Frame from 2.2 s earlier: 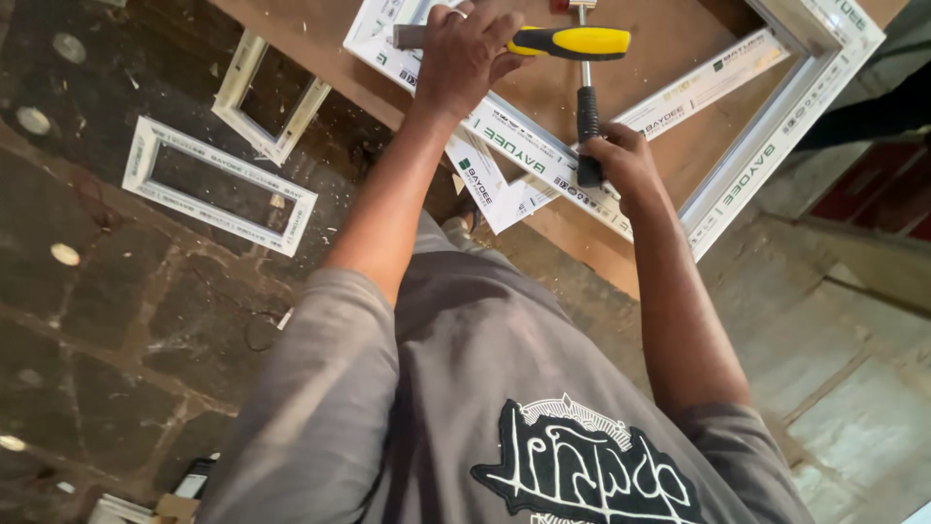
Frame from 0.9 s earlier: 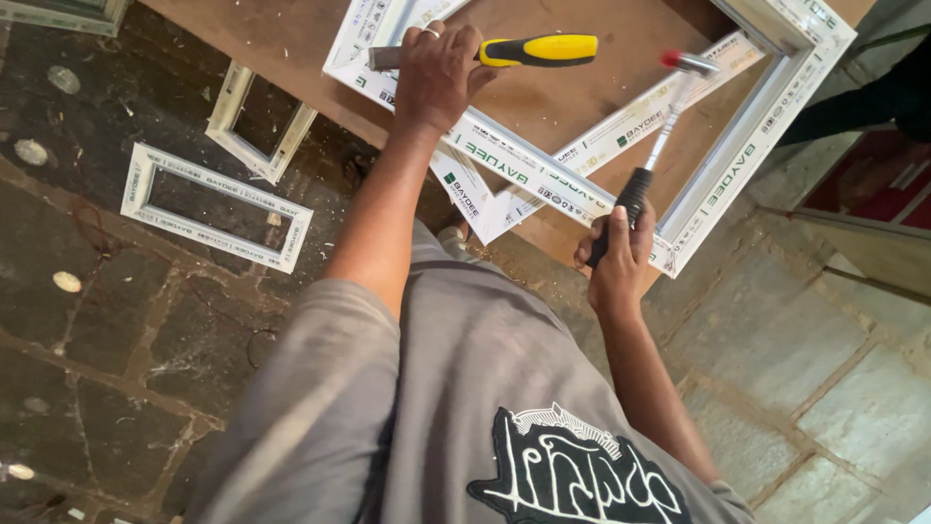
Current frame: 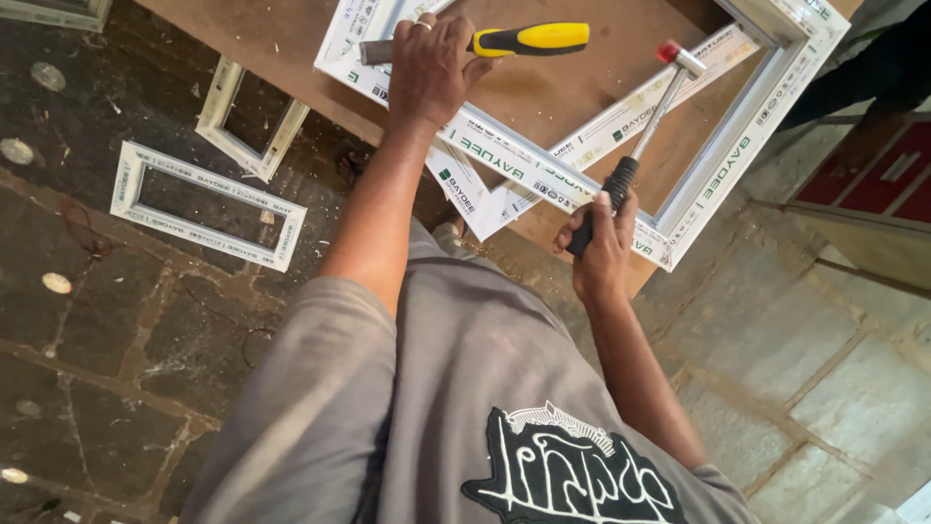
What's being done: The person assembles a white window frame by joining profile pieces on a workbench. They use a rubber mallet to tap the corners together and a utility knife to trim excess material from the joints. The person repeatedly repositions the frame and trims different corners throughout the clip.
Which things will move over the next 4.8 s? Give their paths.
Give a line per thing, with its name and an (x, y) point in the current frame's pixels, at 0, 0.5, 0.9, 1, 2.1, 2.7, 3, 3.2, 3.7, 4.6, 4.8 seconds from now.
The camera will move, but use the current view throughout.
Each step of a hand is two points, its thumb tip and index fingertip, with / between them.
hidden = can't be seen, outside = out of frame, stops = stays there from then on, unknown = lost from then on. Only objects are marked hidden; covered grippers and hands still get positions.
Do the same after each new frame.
red-tipped mallet with black grip: (633, 156) (620, 151) (623, 151) (600, 152) (596, 147) (602, 148) (599, 156) (592, 150) (587, 150) (588, 151) (595, 149)
right hand: (600, 196)/(602, 192) (598, 193)/(603, 189) (597, 195)/(602, 184) (586, 196)/(587, 182) (574, 192)/(580, 184) (580, 193)/(586, 181) (575, 199)/(581, 191) (573, 196)/(574, 187) (568, 197)/(573, 188) (574, 200)/(579, 188) (575, 201)/(582, 187)

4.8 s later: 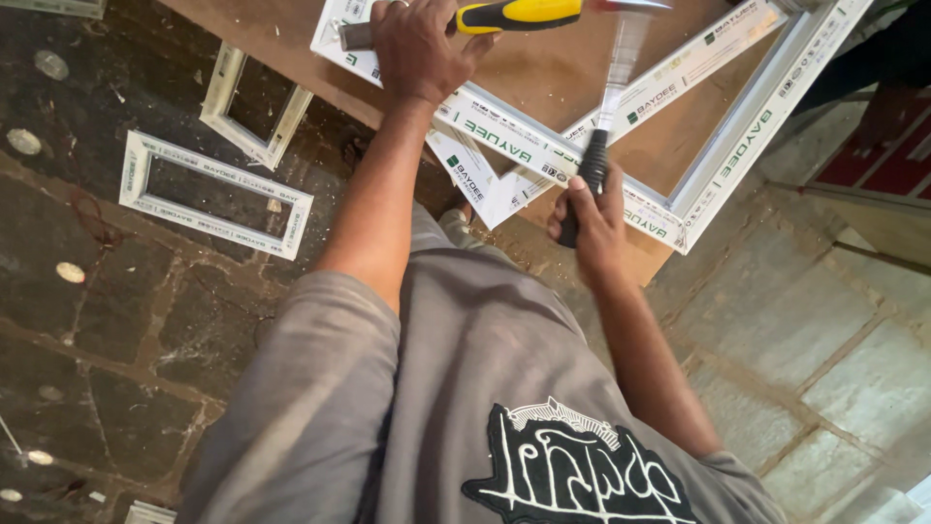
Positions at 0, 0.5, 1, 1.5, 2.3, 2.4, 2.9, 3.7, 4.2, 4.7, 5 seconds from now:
red-tipped mallet with black grip: (601, 125) (596, 122) (600, 122) (632, 122) (633, 123) (628, 115) (628, 121) (596, 118) (591, 119) (623, 107) (622, 104)
large white BAYDEE window frame: (591, 41) (588, 43) (589, 47) (590, 48) (574, 30) (586, 29) (595, 23) stops
left hand: (494, 31)/(461, 10) (488, 35)/(459, 13) (487, 35)/(456, 16) (477, 35)/(449, 15) (480, 32)/(451, 9) (468, 33)/(448, 15) (473, 24)/(447, 19) (466, 23)/(444, 16) (464, 23)/(441, 16) stops
right hand: (580, 181)/(587, 166) (585, 173)/(589, 158) (585, 180)/(593, 161) (597, 175)/(601, 168) (601, 164)/(609, 163) (589, 172)/(600, 164) (596, 166)/(605, 163) (578, 165)/(586, 153) (579, 167)/(583, 158) (592, 157)/(601, 148) (595, 153)/(602, 145)

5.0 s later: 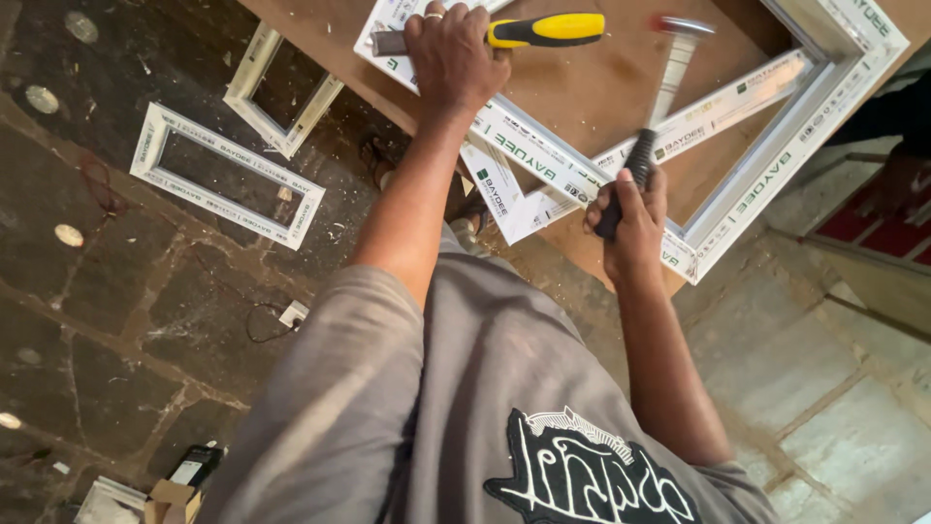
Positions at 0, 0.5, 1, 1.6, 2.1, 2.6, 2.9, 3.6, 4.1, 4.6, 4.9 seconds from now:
yellow and black handled chisel: (489, 33) (485, 34) (489, 33) (484, 32) (483, 30) (479, 30) (479, 31) (469, 35) (375, 18) (341, 39) (375, 43)
red-tipped mallet with black grip: (649, 131) (610, 135) (621, 140) (641, 138) (639, 142) (633, 142) (616, 142) (592, 150) (615, 159) (548, 166) (523, 188)
large white BAYDEE window frame: (631, 58) (632, 58) (630, 58) (630, 55) (627, 53) (625, 51) (622, 51) (608, 59) (632, 54) (620, 61) (619, 68)
left hand: (499, 39)/(482, 29) (500, 37)/(480, 30) (499, 37)/(482, 28) (496, 37)/(479, 27) (495, 34)/(477, 26) (490, 32)/(474, 22) (490, 29)/(472, 25) (486, 34)/(466, 29) outside/(385, 4) (378, 57)/(361, 56) (406, 55)/(388, 44)
right hand: (619, 175)/(625, 168) (592, 188)/(604, 170) (601, 185)/(604, 173) (596, 179)/(606, 176) (599, 185)/(610, 176) (590, 189)/(601, 180) (582, 191)/(593, 180) (571, 197)/(585, 181) (565, 210)/(585, 195) (497, 195)/(507, 200) (478, 209)/(484, 215)

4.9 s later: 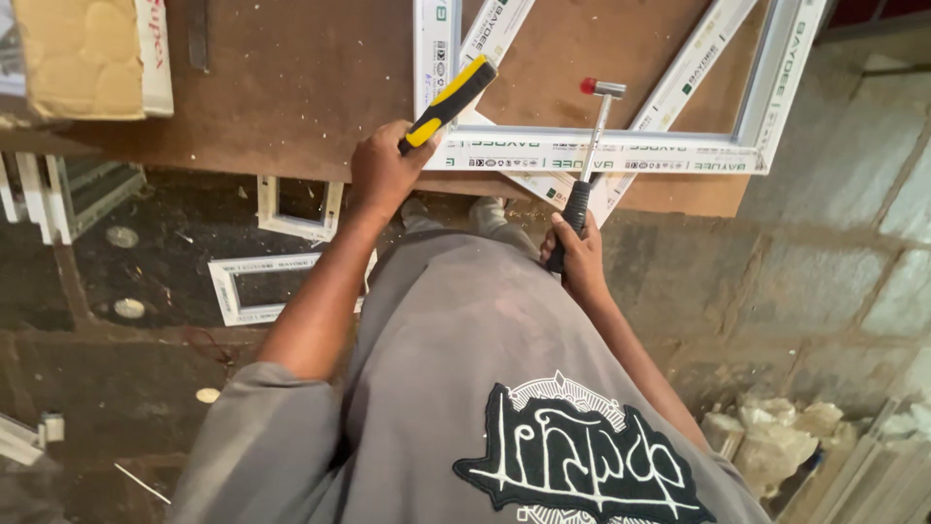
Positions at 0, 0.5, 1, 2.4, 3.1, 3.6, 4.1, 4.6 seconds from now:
yellow and black handled chisel: (409, 143) (400, 101) (397, 69) (527, 157) (551, 97) stops
red-tipped mallet with black grip: (583, 179) (578, 193) (659, 159) (681, 152) (657, 216) (656, 216) (678, 200) (646, 199)
large white BAYDEE window frame: (614, 36) (615, 49) (588, 37) (636, 32) (600, 67) (591, 71) stops
left hand: (440, 137)/(416, 135) (435, 99)/(401, 100) (434, 81)/(420, 78) (540, 160)/(535, 137) (551, 108)/(561, 77) (554, 105)/(551, 75) (553, 106)/(549, 76) (556, 110)/(542, 87)
right hand: (556, 217)/(561, 218) (543, 221)/(551, 221) (620, 166)/(624, 167) (645, 188)/(651, 180) (622, 242)/(626, 241) (628, 240)/(626, 239) (656, 225)/(649, 230) (632, 230)/(623, 228)

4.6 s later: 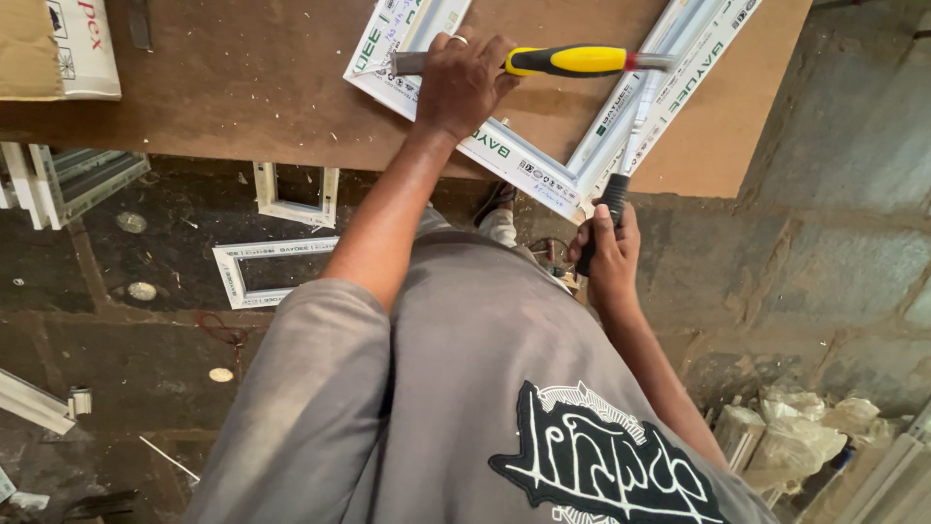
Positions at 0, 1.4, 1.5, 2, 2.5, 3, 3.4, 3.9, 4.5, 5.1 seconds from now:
yellow and black handled chisel: (509, 61) (498, 58) (497, 59) (483, 49) (475, 40) (466, 37) (463, 37) (458, 38) (452, 33) (449, 35)
red-tipped mallet with black grip: (621, 172) (637, 174) (628, 169) (610, 151) (632, 140) (609, 132) (616, 122) (616, 124) (605, 126) (627, 124)
large white BAYDEE window frame: (567, 26) (569, 18) (569, 19) outside outside outside outside outside outside outside
left hand: (521, 76)/(504, 50) (511, 69)/(494, 53) (510, 69)/(494, 53) (497, 49)/(484, 38) (495, 36)/(477, 23) (482, 38)/(467, 30) (475, 33)/(461, 31) (472, 30)/(457, 33) (466, 23)/(449, 35) (464, 23)/(445, 36)
right hand: (606, 207)/(598, 205) (610, 199)/(600, 204) (606, 199)/(597, 204) (598, 188)/(594, 189) (606, 180)/(601, 180) (604, 170)/(596, 176) (604, 165)/(598, 167) (605, 166)/(599, 171) (600, 166)/(593, 170) (594, 172)/(590, 172)

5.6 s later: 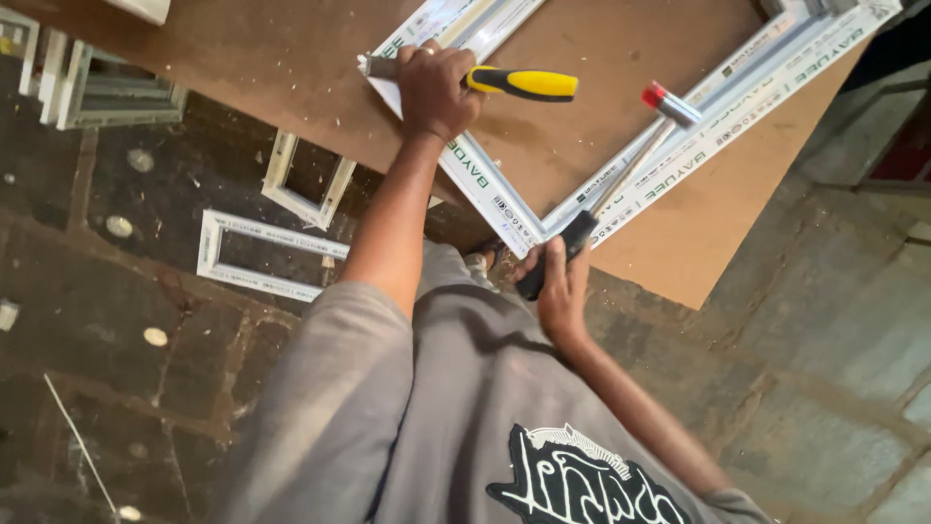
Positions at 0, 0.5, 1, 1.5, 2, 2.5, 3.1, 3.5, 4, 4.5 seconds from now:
yellow and black handled chisel: (470, 77) (468, 76) (471, 79) (480, 89) (341, 12) (378, 76) (372, 70) (424, 99) (393, 66) (408, 148)
red-tipped mallet with black grip: (596, 208) (619, 196) (586, 188) (597, 215) (569, 243) (551, 256) (540, 265) (556, 323) (570, 323) (588, 269)
large white BAYDEE window frame: (618, 51) (624, 45) (623, 42) (620, 54) (583, 85) (573, 94) (558, 96) (538, 114) stops
left hand: (487, 72)/(468, 79) (479, 72)/(466, 77) (482, 72)/(468, 80) (480, 96)/(481, 78) (389, 33)/(373, 31) (405, 101)/(392, 79) (408, 83)/(387, 71) (436, 116)/(435, 97) (414, 92)/(409, 68) (428, 160)/(418, 141)
right hand: (553, 239)/(551, 237) (598, 232)/(585, 241) (580, 218)/(569, 227) (570, 238)/(559, 245) (517, 254)/(529, 263) (502, 269)/(510, 276) (500, 279)/(501, 284) (510, 323)/(515, 333) (528, 309)/(534, 315) (540, 270)/(551, 280)

